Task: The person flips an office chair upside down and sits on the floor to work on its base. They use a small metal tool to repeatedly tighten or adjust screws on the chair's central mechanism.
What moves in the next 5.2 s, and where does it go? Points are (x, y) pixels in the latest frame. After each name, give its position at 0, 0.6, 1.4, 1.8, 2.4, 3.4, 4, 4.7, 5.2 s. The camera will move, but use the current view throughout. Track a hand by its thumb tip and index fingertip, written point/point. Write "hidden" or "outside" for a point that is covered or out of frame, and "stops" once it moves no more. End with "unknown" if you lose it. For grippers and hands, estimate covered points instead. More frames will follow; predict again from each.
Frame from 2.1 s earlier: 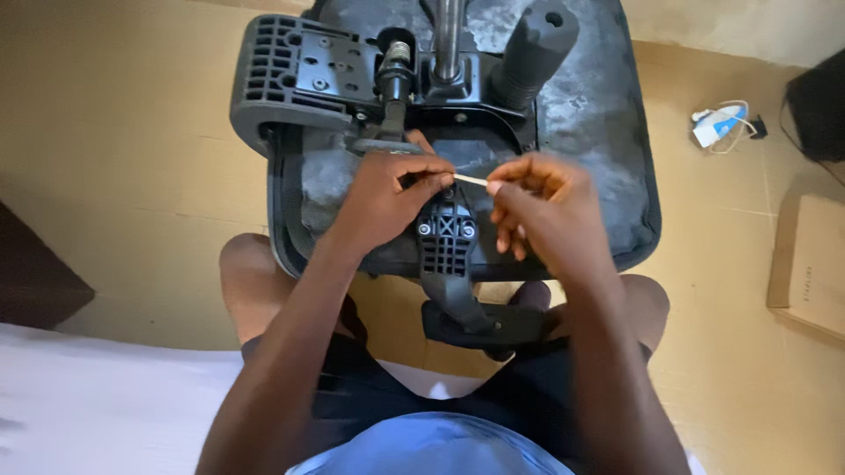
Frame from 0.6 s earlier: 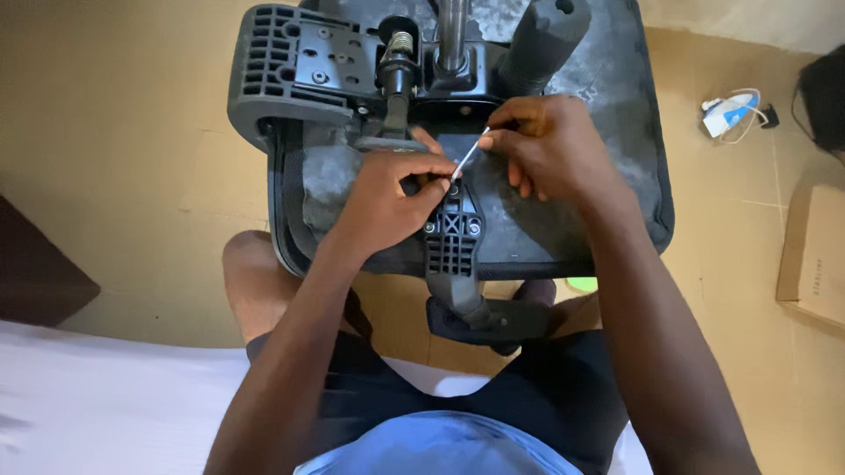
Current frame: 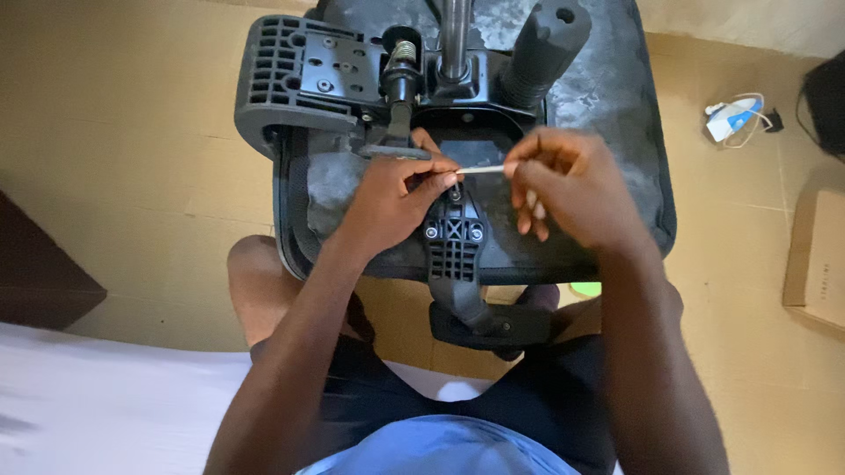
small silver hex key: (481, 170) (473, 202) (474, 201) (476, 164) (461, 154) (465, 198) (468, 187) (458, 150) (460, 152)
left hand: (455, 179)/(461, 171) (452, 186)/(464, 174) (410, 153)/(417, 147) (433, 172)/(440, 163) (456, 182)/(452, 175) (448, 181)/(456, 170) (420, 158)/(430, 143) (442, 181)/(445, 164) (450, 176)/(445, 172)
right hand: (514, 167)/(507, 174) (484, 230)/(475, 209) (483, 229)/(487, 214) (508, 161)/(517, 161) (471, 123)/(469, 136) (471, 221)/(464, 198) (486, 225)/(479, 193) (471, 122)/(476, 129) (477, 117)/(472, 130)

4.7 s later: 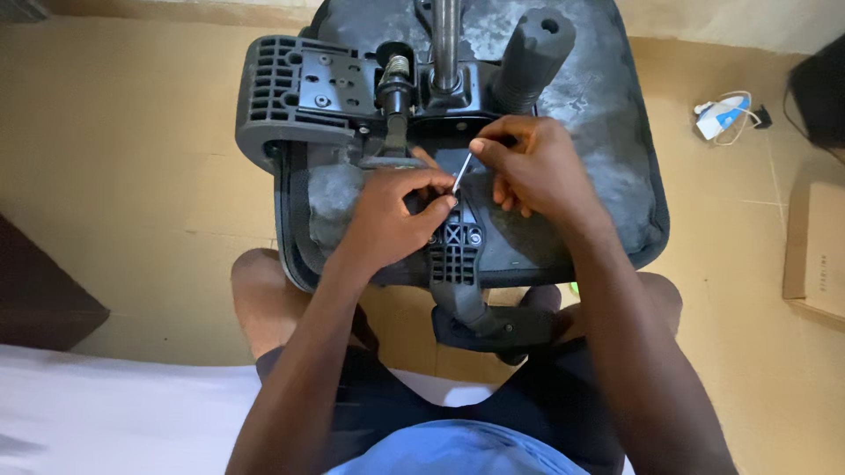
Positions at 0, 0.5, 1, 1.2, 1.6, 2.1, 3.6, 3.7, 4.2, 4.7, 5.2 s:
small silver hex key: (463, 170) (466, 172) (473, 191) (470, 207) (463, 207) (482, 202) (464, 163) (466, 171) (458, 206) (468, 209) (467, 173)
left hand: (450, 200)/(452, 184) (457, 196)/(452, 191) (450, 191)/(455, 183) (449, 196)/(458, 187) (448, 199)/(456, 188) (430, 184)/(439, 173) (449, 185)/(451, 186) (448, 188)/(452, 187) (448, 194)/(455, 187) (431, 184)/(440, 171) (444, 192)/(452, 181)
right hand: (475, 144)/(479, 149) (480, 139)/(476, 151) (496, 193)/(491, 195) (481, 229)/(473, 215) (475, 239)/(473, 211) (508, 219)/(497, 192) (484, 135)/(474, 145) (492, 149)/(485, 157) (466, 239)/(465, 212) (485, 241)/(478, 209) (481, 153)/(483, 151)

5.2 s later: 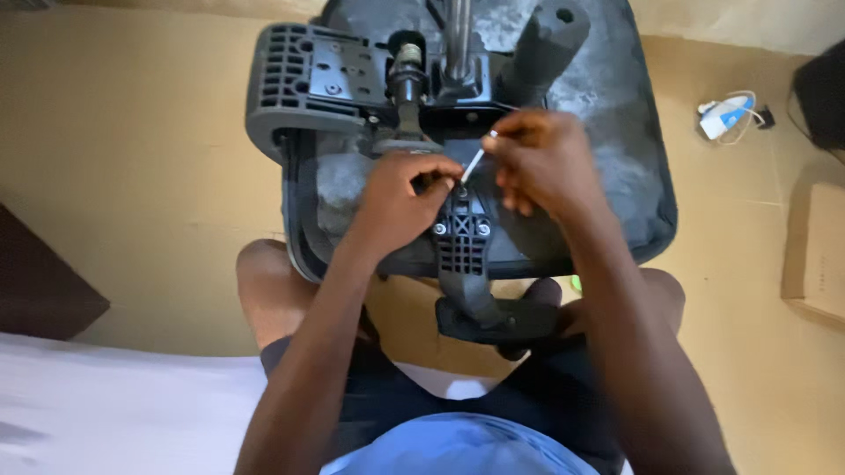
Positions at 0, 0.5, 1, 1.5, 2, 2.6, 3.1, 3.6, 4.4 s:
small silver hex key: (474, 162) (468, 163) (480, 172) (470, 203) (469, 191) (479, 159) (474, 166) (478, 175) (465, 203)
right hand: (489, 142)/(491, 140) (479, 127)/(483, 152) (505, 163)/(503, 178) (478, 223)/(475, 202) (490, 229)/(479, 196) (494, 145)/(510, 151) (493, 135)/(490, 151) (505, 169)/(500, 176) (472, 229)/(470, 203)

